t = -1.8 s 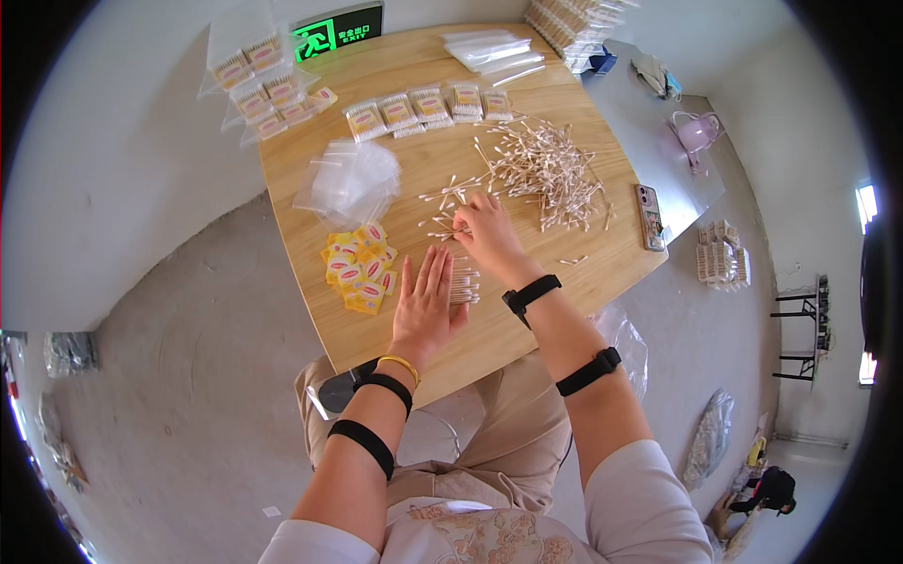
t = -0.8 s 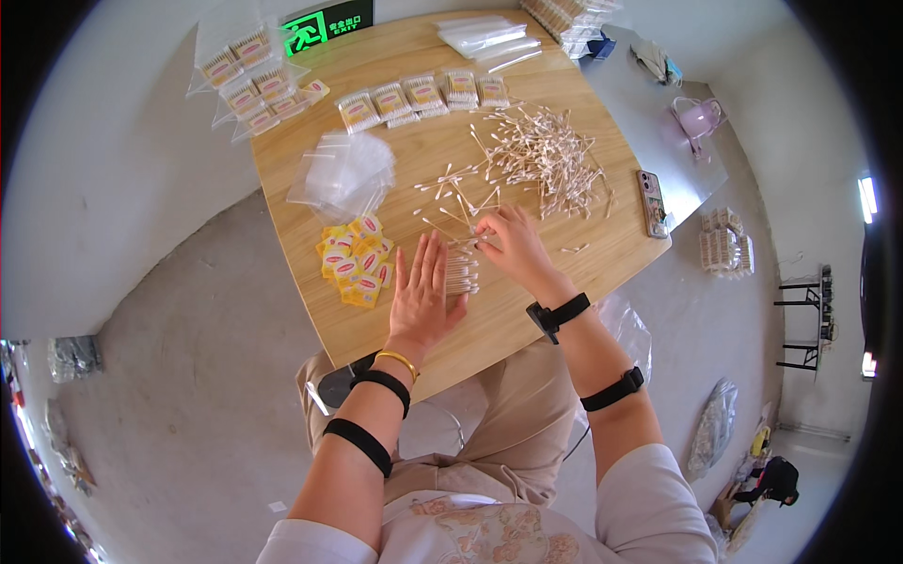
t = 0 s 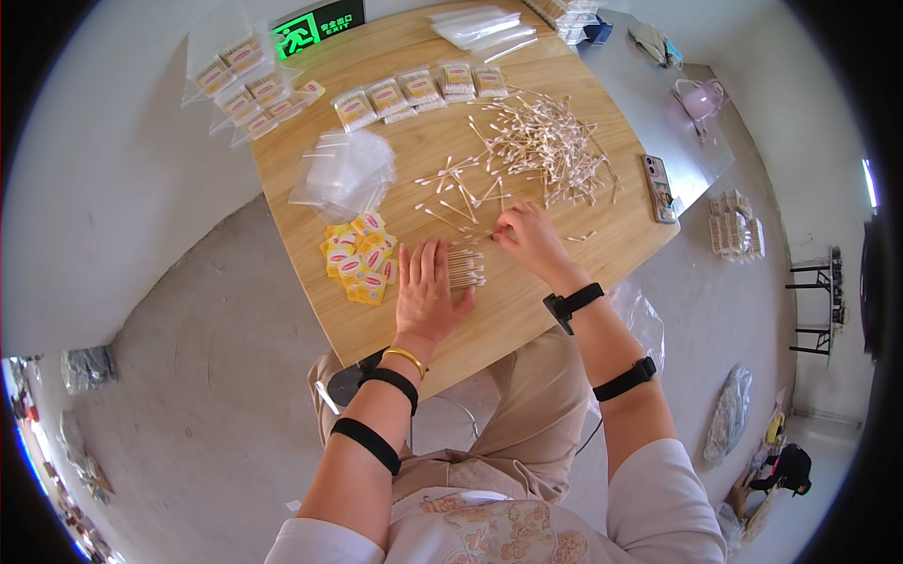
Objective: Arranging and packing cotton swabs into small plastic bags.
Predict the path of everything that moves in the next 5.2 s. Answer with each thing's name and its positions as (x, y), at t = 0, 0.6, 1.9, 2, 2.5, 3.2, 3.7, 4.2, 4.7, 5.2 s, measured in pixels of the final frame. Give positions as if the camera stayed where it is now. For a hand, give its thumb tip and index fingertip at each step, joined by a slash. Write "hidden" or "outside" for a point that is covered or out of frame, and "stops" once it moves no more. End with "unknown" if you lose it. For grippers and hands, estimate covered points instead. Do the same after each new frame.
right hand: (499, 235)/(502, 230) (495, 232)/(500, 228) (495, 238)/(498, 236) (498, 236)/(500, 234) (512, 230)/(514, 227) (454, 227)/(460, 222) (458, 230)/(454, 221) (449, 202)/(450, 203) (478, 245)/(485, 238) (466, 204)/(469, 203)

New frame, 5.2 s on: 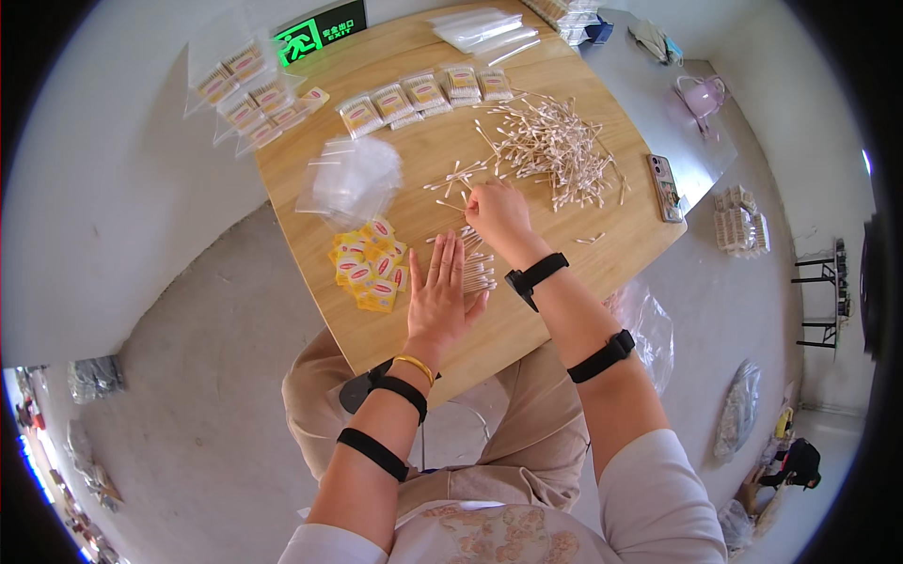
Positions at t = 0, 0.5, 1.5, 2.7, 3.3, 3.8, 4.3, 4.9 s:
cotton swab: hidden (448, 221) (409, 209) (585, 295) (607, 296) hidden hidden hidden
left hand: (482, 292)/(455, 239) (467, 289)/(451, 249) (482, 301)/(466, 257) (472, 297)/(461, 257) (468, 295)/(459, 257) (462, 292)/(454, 255) (456, 287)/(442, 254) (441, 250)/(433, 253)
right hand: (472, 209)/(475, 209) (461, 216)/(460, 215) (424, 212)/(427, 216) (587, 266)/(588, 262) (611, 287)/(612, 287) (582, 249)/(583, 232) (599, 322)/(606, 318) (595, 353)/(598, 352)

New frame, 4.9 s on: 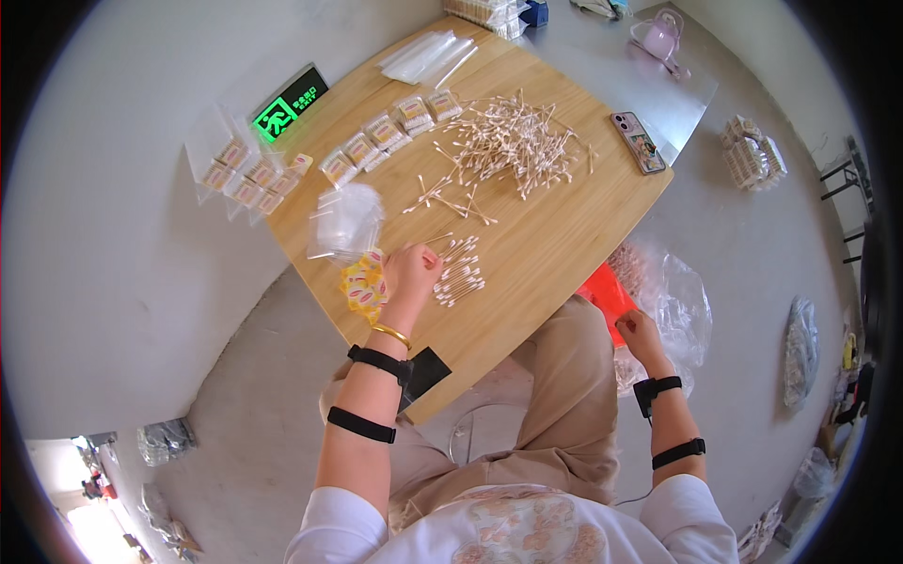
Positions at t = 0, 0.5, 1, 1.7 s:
left hand: (439, 262)/(432, 266) (437, 248)/(425, 236) (449, 232)/(415, 203) (433, 227)/(443, 211)
right hand: (617, 325)/(621, 323) (617, 337)/(622, 336) (515, 261)/(517, 249) (454, 237)/(452, 227)

